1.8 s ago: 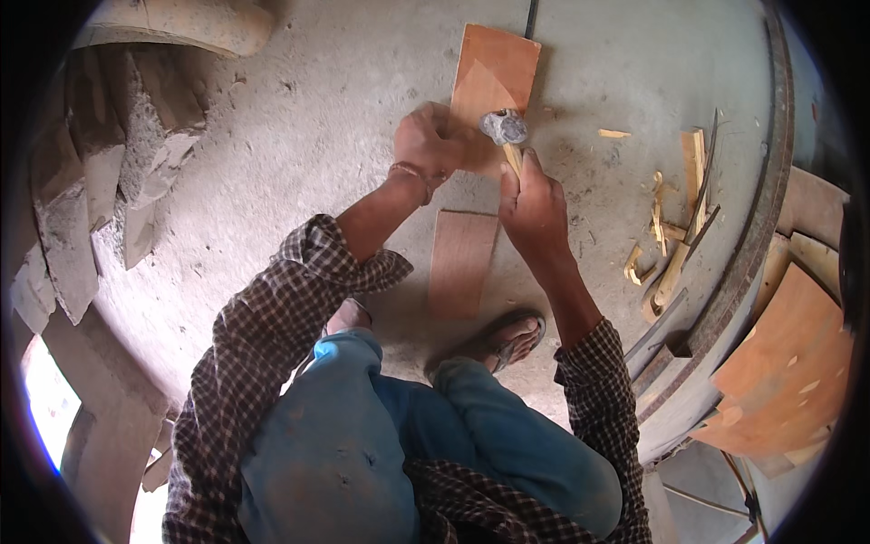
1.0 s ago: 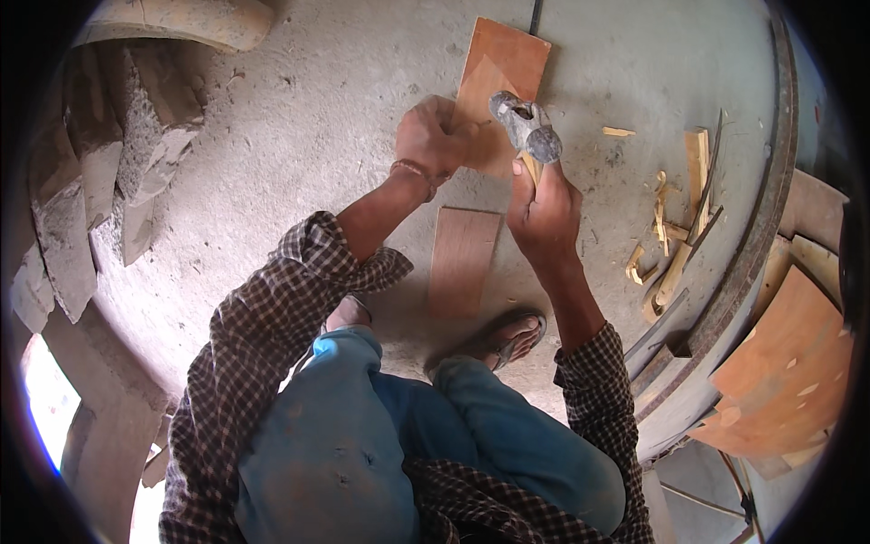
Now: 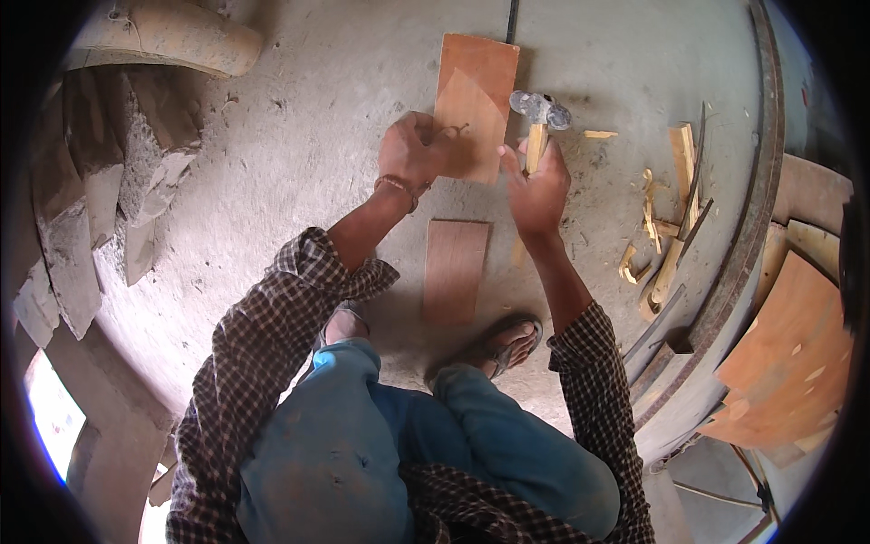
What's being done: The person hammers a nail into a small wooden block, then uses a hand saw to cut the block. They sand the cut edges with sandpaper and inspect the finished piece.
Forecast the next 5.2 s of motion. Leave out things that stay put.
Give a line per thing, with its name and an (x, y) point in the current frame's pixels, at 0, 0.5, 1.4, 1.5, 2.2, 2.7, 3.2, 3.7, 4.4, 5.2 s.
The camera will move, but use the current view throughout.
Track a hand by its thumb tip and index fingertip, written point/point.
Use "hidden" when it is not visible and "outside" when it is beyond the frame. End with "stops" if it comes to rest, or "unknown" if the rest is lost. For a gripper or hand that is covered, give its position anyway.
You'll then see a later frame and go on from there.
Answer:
wooden-handled hammer: (536, 147) (534, 131) (541, 113) (531, 96) (500, 84) (514, 86) (517, 81) (565, 116) (611, 199) (611, 199)
plywood float with wooden handle: (473, 109) (472, 106) (470, 110) (468, 111) (469, 110) (473, 111) (471, 111) (472, 112) (461, 109) (536, 163)
left hand: (454, 131)/(434, 129) (465, 103)/(439, 88) (451, 74)/(446, 68) (449, 73)/(447, 61) (449, 68)/(439, 41) (462, 76)/(436, 70) (460, 76)/(436, 69) (462, 79)/(438, 70) (432, 84)/(430, 83) (528, 198)/(524, 187)
right hand: (504, 148)/(526, 147) (495, 140)/(518, 133) (509, 114)/(528, 119) (502, 102)/(519, 112) (486, 96)/(503, 99) (500, 98)/(513, 100) (501, 93)/(514, 93) (546, 128)/(562, 125) (475, 142)/(488, 144) (535, 218)/(575, 182)

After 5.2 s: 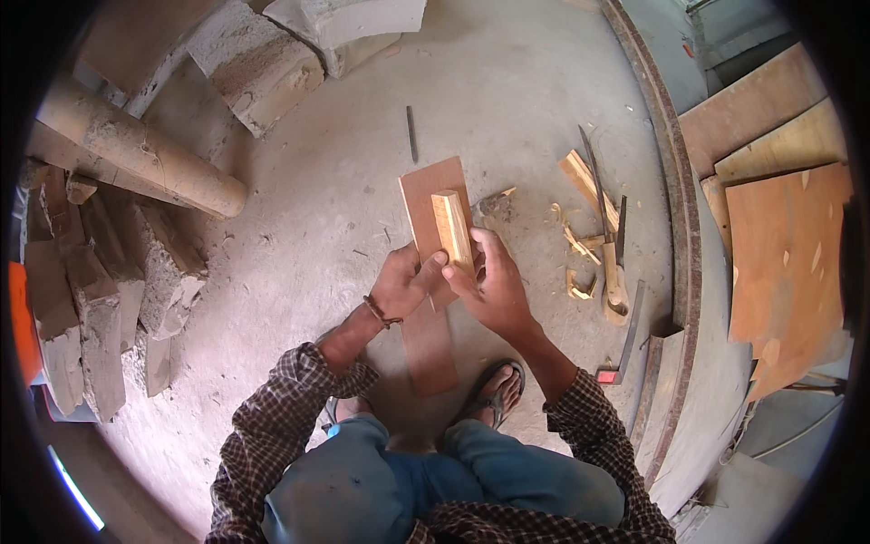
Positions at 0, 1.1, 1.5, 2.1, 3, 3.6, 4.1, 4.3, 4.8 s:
plywood float with wooden handle: (440, 228) (444, 261) (453, 277) (472, 242) (509, 224) (509, 215) (508, 218) (501, 220) (501, 216)
left hand: (442, 253)/(444, 251) (403, 184)/(415, 184) (422, 190)/(418, 205) (394, 210)/(393, 214) (436, 274)/(446, 282) (441, 262)/(453, 281) (485, 295)/(487, 298) (472, 296)/(476, 304) (473, 301)/(478, 299)
right hand: (451, 264)/(470, 230) (459, 261)/(440, 243) (472, 276)/(457, 259) (470, 264)/(467, 236) (525, 241)/(501, 226) (524, 230)/(497, 215) (525, 230)/(497, 219) (523, 229)/(493, 217) (516, 235)/(489, 220)

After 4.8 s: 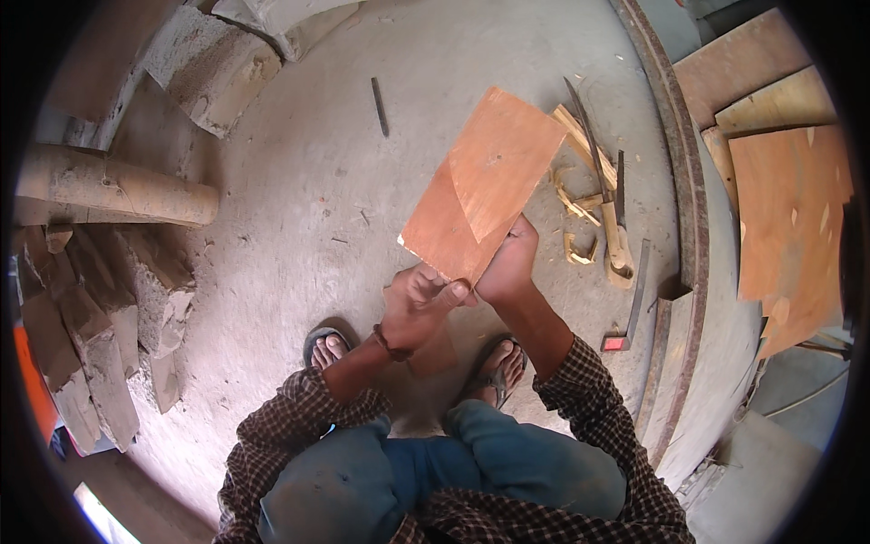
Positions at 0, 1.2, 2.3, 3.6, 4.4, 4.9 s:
plywood float with wooden handle: (483, 188) (435, 197) (455, 236) (442, 249) (439, 268) (439, 230)
left hand: (459, 285)/(465, 281) (398, 211)/(399, 200) (406, 206)/(411, 198) (370, 180)/(380, 186) (395, 184)/(399, 188) (346, 147)/(353, 166)
right hand: (502, 206)/(469, 193) (439, 233)/(460, 205) (479, 237)/(450, 226) (475, 247)/(444, 239) (461, 260)/(442, 249) (460, 228)/(438, 211)

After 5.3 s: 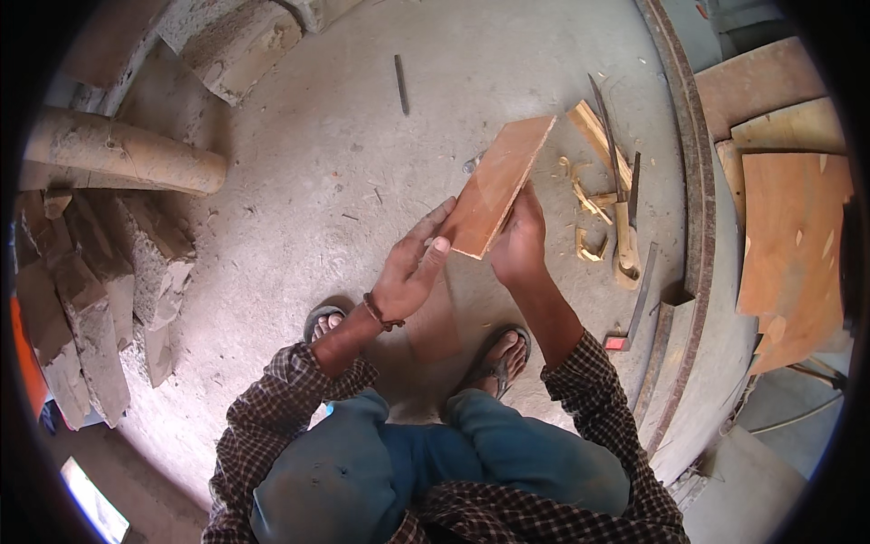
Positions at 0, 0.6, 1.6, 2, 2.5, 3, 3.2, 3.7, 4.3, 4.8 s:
plywood float with wooden handle: (496, 186) (481, 187) (464, 180) (473, 187) (353, 193) (301, 189) (290, 189) (294, 175) stops
plain plywood rectangle: (431, 316) (431, 316) (431, 316) (431, 316) (431, 316) (430, 313) (430, 312) (456, 201) (425, 287) (377, 211)
left hand: (448, 242)/(449, 203) (414, 216)/(448, 198) (432, 207)/(451, 175) (465, 233)/(435, 162) (333, 209)/(336, 205) (274, 201)/(276, 194) (264, 203)/(263, 196) (319, 214)/(345, 195) (418, 308)/(425, 295) (385, 188)/(382, 147)
right hand: (518, 182)/(500, 160) (478, 193)/(498, 172) (482, 182)/(472, 171) (471, 204)/(472, 166) (438, 291)/(439, 250) (450, 302)/(440, 259) (447, 304)/(442, 257) (525, 213)/(518, 202) (505, 226)/(500, 218) (612, 233)/(625, 224)

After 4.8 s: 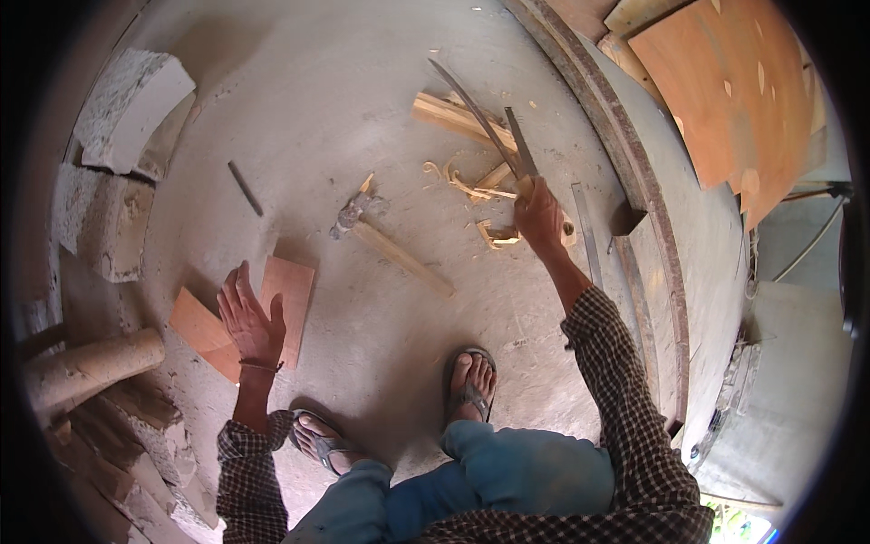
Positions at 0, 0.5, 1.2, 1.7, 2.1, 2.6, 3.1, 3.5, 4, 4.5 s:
plywood float with wooden handle: (207, 335) (207, 335) (207, 335) (206, 330) (184, 298) (186, 281) stops
plain plywood rectangle: (285, 310) (285, 310) (285, 310) (285, 310) (285, 310) (285, 310) (287, 309) (289, 295) (275, 299) (269, 286)
long machete with wooden handle: (500, 146) (503, 292) (505, 314) stops
light wooden block: (464, 121) (466, 123) (358, 226) (429, 225) (405, 233) (384, 252) (336, 277) (293, 291) (281, 287) (278, 279)
left hand: (277, 293)/(252, 262) (418, 128)/(434, 98) (317, 225)/(350, 207) (251, 332)/(213, 333) (185, 323)/(179, 312) (282, 351)/(239, 337) (281, 346)/(245, 329) (253, 331)/(253, 322) (228, 314)/(246, 307) (223, 297)/(231, 296)
right hand: (524, 201)/(532, 185) (538, 340)/(554, 319) (393, 234)/(389, 191) (423, 259)/(435, 229) (403, 265)/(411, 233) (405, 250)/(379, 229) (367, 262)/(338, 243) (321, 277)/(296, 260) (313, 291)/(296, 260) (318, 283)/(294, 248)

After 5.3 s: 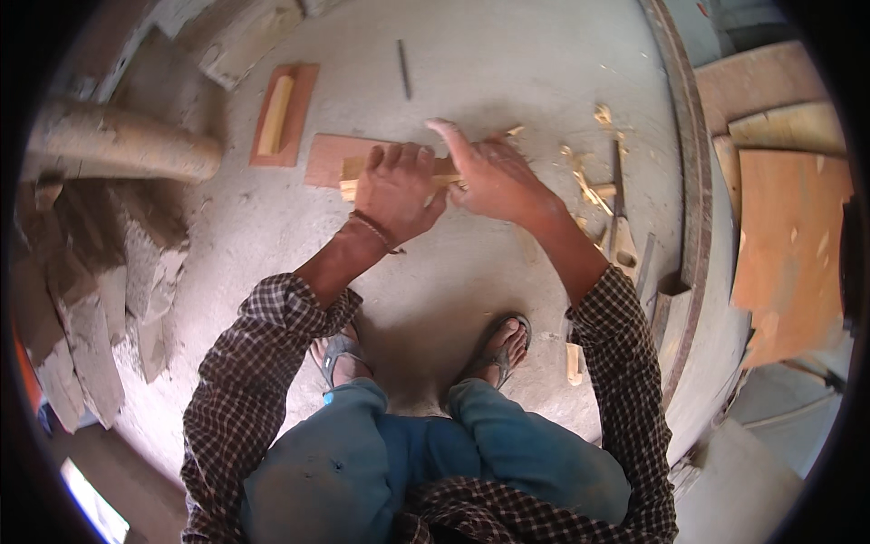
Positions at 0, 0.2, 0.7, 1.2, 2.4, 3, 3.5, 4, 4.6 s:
light wooden block: (408, 177) (410, 193) (544, 164) (690, 312) (659, 384) (652, 383) (648, 371) (654, 378) (656, 370)
hand saw with wooden handle: (620, 215) (620, 215) (614, 220) (704, 431) (662, 424) (650, 415) (645, 406) (639, 424) (668, 411)
left hand: (433, 192)/(421, 152) (450, 204)/(444, 174) (535, 168)/(523, 146) (689, 318)/(698, 295) (659, 387)/(668, 378) (651, 387)/(661, 377) (645, 378)/(655, 369) (655, 381)/(665, 372) (662, 371)/(667, 365)
right hand: (461, 188)/(438, 126) (477, 207)/(468, 169) (593, 265)/(606, 253) (662, 447)/(659, 449) (637, 435)/(642, 431) (621, 431)/(627, 430) (613, 426)/(621, 426) (612, 437)/(619, 436) (641, 417)/(651, 414)

